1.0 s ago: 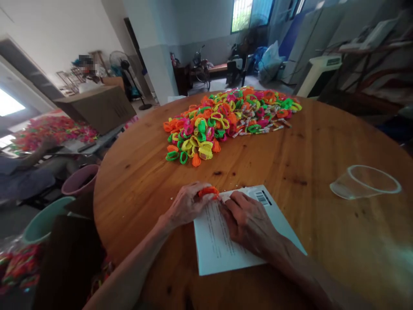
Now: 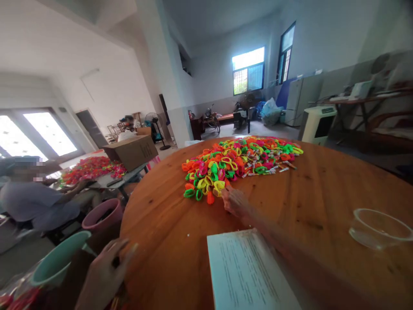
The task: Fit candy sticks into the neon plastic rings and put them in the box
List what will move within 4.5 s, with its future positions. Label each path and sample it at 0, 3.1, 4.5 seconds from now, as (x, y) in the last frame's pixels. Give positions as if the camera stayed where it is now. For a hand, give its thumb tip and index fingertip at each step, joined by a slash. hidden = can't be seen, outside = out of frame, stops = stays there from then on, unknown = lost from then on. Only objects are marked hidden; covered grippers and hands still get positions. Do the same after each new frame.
wrapped candy stick: hidden (275, 206) (239, 235)
right hand: (227, 198)/(224, 199) (269, 208)/(272, 213) (250, 249)/(246, 254)

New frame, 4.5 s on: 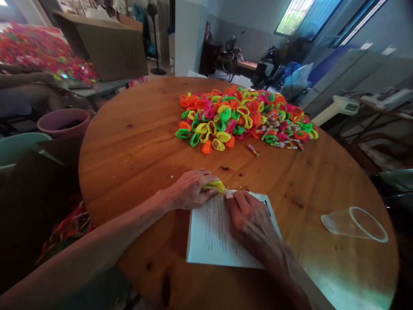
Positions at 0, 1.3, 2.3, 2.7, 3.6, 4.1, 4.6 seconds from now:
orange plastic ring: (206, 147) (206, 147) (206, 147) (208, 147) (211, 185) stops
wrapped candy stick: (253, 150) (253, 150) (251, 158) (250, 158) (232, 197) (229, 192) (226, 189)
left hand: (219, 191)/(217, 191) (227, 185)/(215, 189) (182, 152)/(172, 158) (207, 148)/(200, 153) (217, 193)/(220, 185) (218, 192)/(220, 182) (218, 191)/(219, 187)
right hand: (237, 207)/(229, 209) (233, 199)/(231, 204) (248, 156)/(247, 159) (248, 156)/(245, 159) (233, 201)/(231, 203) (231, 199)/(229, 203) (232, 202)/(226, 202)

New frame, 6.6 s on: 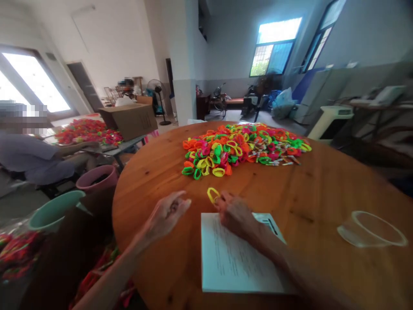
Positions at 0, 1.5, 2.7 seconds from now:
yellow plastic ring: (213, 195) (216, 206) (215, 209)
wrapped candy stick: hidden (255, 185) (228, 214)
left hand: (186, 200)/(187, 199) (219, 213)/(222, 208) (220, 214)/(220, 215)
right hand: (221, 205)/(218, 206) (248, 186)/(249, 188) (233, 221)/(228, 220)

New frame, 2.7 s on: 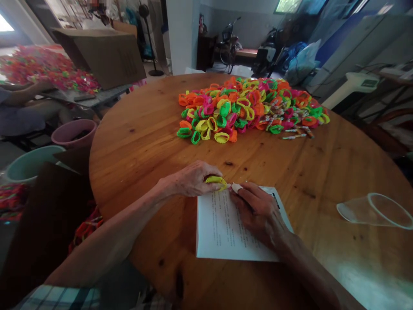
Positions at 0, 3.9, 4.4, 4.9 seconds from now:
yellow plastic ring: (221, 137) (202, 167) (203, 169) (204, 171)
left hand: (221, 187)/(220, 187) (206, 173)/(207, 166) unknown

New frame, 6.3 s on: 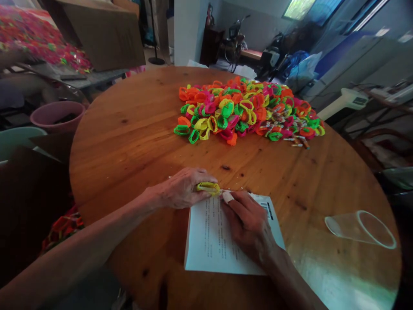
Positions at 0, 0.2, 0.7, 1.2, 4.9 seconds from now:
yellow plastic ring: (208, 188) (209, 189) (207, 188) (47, 190) hidden
wrapped candy stick: (224, 192) (224, 193) (220, 194) (86, 193) hidden
left hand: (211, 193)/(218, 187) (210, 193)/(216, 189) (208, 194)/(213, 188) (60, 194)/(71, 183) (202, 195)/(201, 195)
right hand: (229, 208)/(220, 202) (228, 209)/(220, 211) (227, 195)/(225, 203) unknown

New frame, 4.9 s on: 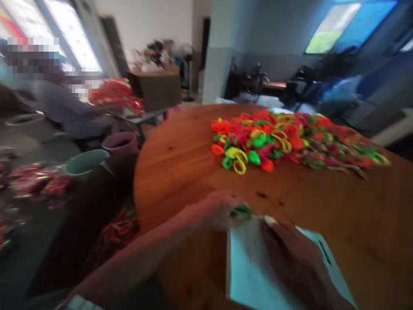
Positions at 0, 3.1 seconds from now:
orange plastic ring: (267, 164) (285, 176)
left hand: (247, 221)/(246, 221) (171, 196)/(173, 187)
right hand: (263, 228)/(260, 218) (285, 178)/(292, 190)

